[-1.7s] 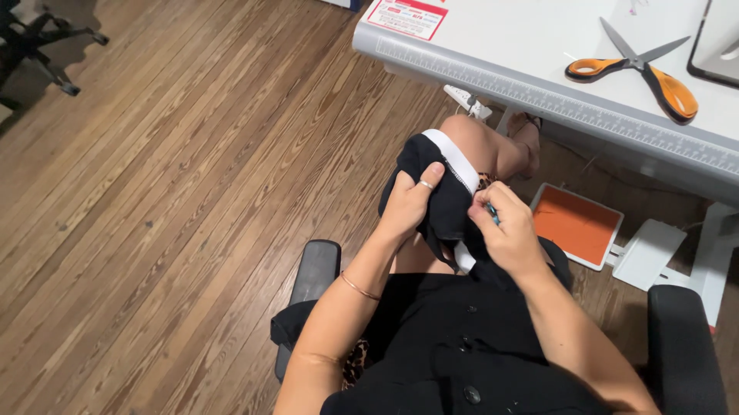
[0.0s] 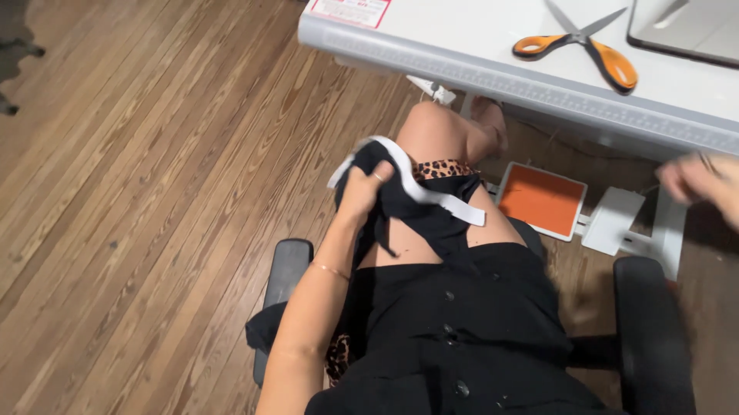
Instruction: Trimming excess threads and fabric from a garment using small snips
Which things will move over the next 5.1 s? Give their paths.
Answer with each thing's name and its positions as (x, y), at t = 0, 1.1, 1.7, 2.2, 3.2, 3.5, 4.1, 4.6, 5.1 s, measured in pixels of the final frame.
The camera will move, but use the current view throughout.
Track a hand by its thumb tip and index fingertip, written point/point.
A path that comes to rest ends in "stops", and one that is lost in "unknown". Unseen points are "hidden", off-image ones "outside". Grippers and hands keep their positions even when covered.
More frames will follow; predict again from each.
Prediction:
black underwear with white elastic band: (410, 202) (435, 197) (435, 197) (435, 197) (435, 197) (435, 197) (435, 197) (441, 212) (452, 215)
blue thread snips: (704, 163) outside outside outside outside outside (554, 160) (503, 203) (551, 213)
large orange-handled scissors: (580, 38) (580, 38) (580, 38) (580, 38) outside outside stops
left hand: (393, 165)/(390, 155) outside outside outside (382, 48)/(386, 36) (352, 88)/(356, 76) (397, 169)/(412, 161) (451, 187)/(464, 171) (397, 169)/(393, 183)
right hand: (681, 136)/(667, 176) outside outside outside outside outside (526, 164)/(515, 170) (477, 219)/(469, 214) (527, 237)/(505, 203)

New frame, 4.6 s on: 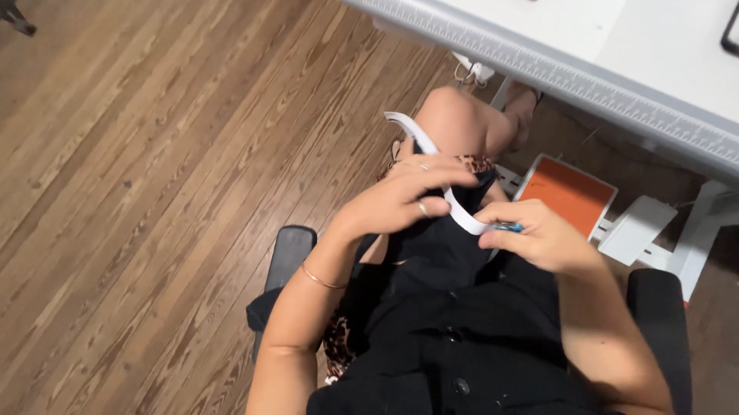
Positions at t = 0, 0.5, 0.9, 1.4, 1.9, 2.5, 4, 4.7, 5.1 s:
black underwear with white elastic band: (439, 225) (449, 232) (452, 229) (462, 227) (483, 236) (486, 239) (444, 202) (453, 198) (452, 194)
blue thread snips: (506, 227) (544, 252) (625, 259) (648, 262) (704, 296) (711, 296) hidden outside outside
left hand: (452, 207)/(470, 189) (392, 187)/(388, 197) (358, 163)/(362, 176) (350, 165)/(351, 176) (361, 170)/(364, 183) (355, 175)/(360, 186) (432, 198)/(429, 188) (441, 182)/(423, 178) (444, 174)/(438, 165)
right hand: (476, 240)/(468, 232) (525, 268)/(509, 225) (593, 263)/(586, 220) (614, 258)/(618, 212) (642, 283)/(668, 234) (648, 287)/(691, 240) (605, 15)/outside (573, 30)/(593, 25) (675, 5)/outside

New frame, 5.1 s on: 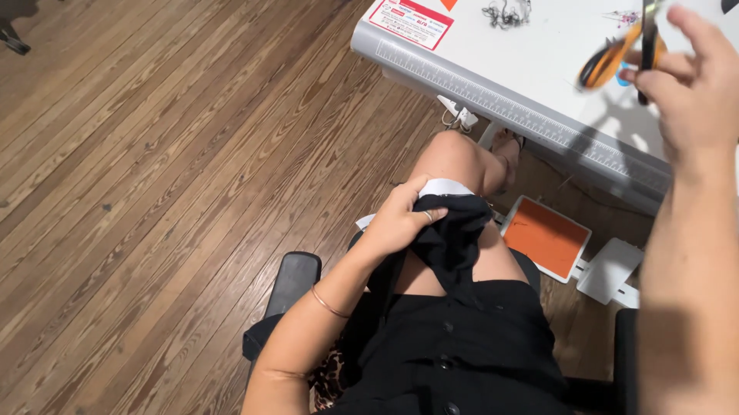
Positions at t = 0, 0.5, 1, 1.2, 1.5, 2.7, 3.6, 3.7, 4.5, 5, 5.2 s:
black underwear with white elastic band: (450, 231) (449, 236) (458, 249) (460, 254) (482, 271) (467, 283) (468, 298) (468, 298) (469, 298) (467, 296) (463, 284)
large orange-handled scissors: (637, 35) (633, 186) (521, 240) (518, 249) (566, 253) (533, 238) (534, 283) (534, 282) (537, 282) (615, 234) (509, 227)
left hand: (445, 211)/(440, 203) (449, 226)/(445, 219) (449, 250)/(479, 218) (443, 255)/(455, 234) (477, 301)/(462, 256) (465, 260)/(452, 257) (476, 278)/(480, 268) (474, 279)/(481, 266) (465, 281)/(472, 267) (471, 280)/(474, 267) (465, 273)/(473, 256)
right hand: (642, 80)/(661, 20) (619, 184)/(609, 177) (487, 262)/(506, 202) (480, 252)/(491, 218) (514, 255)/(529, 223) (556, 284)/(531, 228) (591, 288)/(550, 268) (589, 287)/(550, 267) (586, 287)/(551, 266) (568, 273)/(585, 195) (488, 288)/(485, 217)

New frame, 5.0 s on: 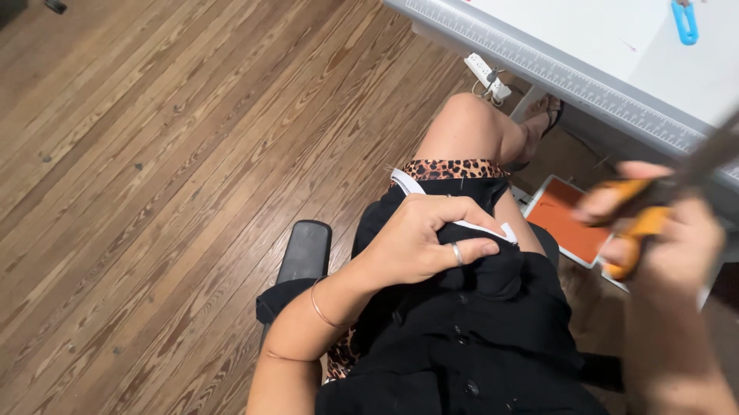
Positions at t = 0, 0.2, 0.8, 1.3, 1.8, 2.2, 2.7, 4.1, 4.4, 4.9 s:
black underwear with white elastic band: (487, 263) (484, 252) (499, 236) (523, 248) (474, 249) (477, 257) (483, 262) (499, 248) (501, 248) (522, 261)
large orange-handled scissors: (670, 190) (541, 182) (642, 192) (671, 225) (555, 216) (543, 244) (535, 249) (650, 218) (651, 240) (661, 250)
left hand: (494, 247)/(498, 234) (488, 238)/(498, 222) (455, 253)/(473, 204) (484, 236)/(504, 207) (475, 221)/(453, 223) (479, 232)/(468, 226) (481, 240)/(474, 230) (463, 266)/(470, 209) (468, 258)/(480, 212) (476, 262)/(502, 227)
right hand: (601, 248)/(629, 165) (511, 259)/(514, 186) (584, 238)/(603, 182) (604, 263)/(630, 203) (516, 261)/(528, 211) (538, 288)/(556, 222) (539, 275)/(548, 228) (572, 249)/(603, 194) (576, 256)/(615, 209) (590, 267)/(627, 222)

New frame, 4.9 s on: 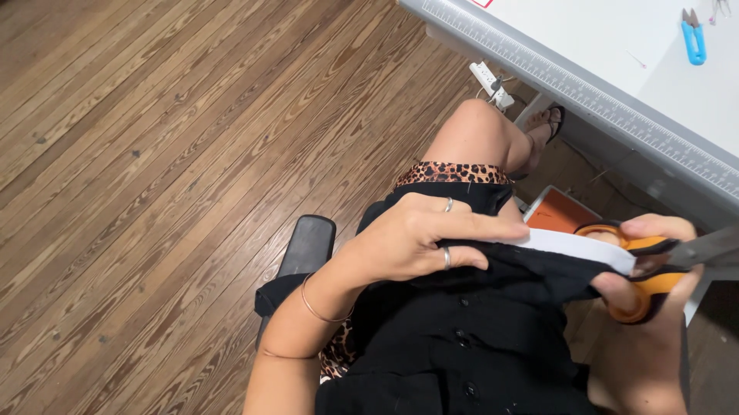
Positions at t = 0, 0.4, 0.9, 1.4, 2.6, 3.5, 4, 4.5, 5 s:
black underwear with white elastic band: (531, 263) (529, 256) (504, 247) (492, 227) (418, 201) (426, 204) (430, 209) (428, 205) (426, 202)
large orange-handled scissors: (670, 258) (684, 270) (605, 252) (709, 239) (624, 39) (612, 33) stops
left hand: (487, 261)/(515, 228) (481, 246)/(496, 222) (488, 240)/(495, 231) (425, 218)/(440, 171) (339, 150)/(344, 109) (357, 140)/(356, 117) (357, 143)/(353, 118) (337, 131)/(333, 111) (322, 131)/(319, 112)
right hand: (598, 272)/(636, 230) (604, 280)/(650, 236) (555, 261)/(583, 221) (651, 253)/(688, 211) (638, 67)/(639, 44) (477, 206)/(467, 205) (484, 215)/(474, 207) (500, 225)/(481, 207) (516, 223)/(493, 198)

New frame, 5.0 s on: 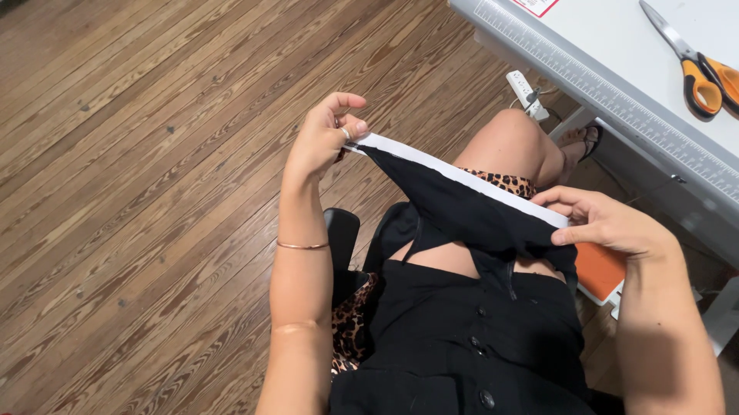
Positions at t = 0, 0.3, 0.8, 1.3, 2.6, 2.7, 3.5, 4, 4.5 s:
black underwear with white elastic band: (460, 207) (457, 206) (465, 206) (466, 212) (526, 240) (530, 248) (511, 239) (513, 242) (530, 244)
left hand: (364, 125)/(363, 106) (352, 122)/(347, 103) (341, 124)/(338, 111) (344, 128)/(343, 114) (517, 262)/(527, 248) (507, 268)/(523, 260) (522, 248)/(495, 249) (528, 250)/(515, 254) (546, 263)/(533, 262)
right hand: (550, 239)/(527, 211) (563, 242)/(539, 212) (586, 239)/(563, 211) (622, 263)/(601, 225) (654, 244)/(643, 236) (665, 238)/(655, 237) (598, 243)/(567, 188) (549, 234)/(544, 247) (581, 228)/(577, 247)

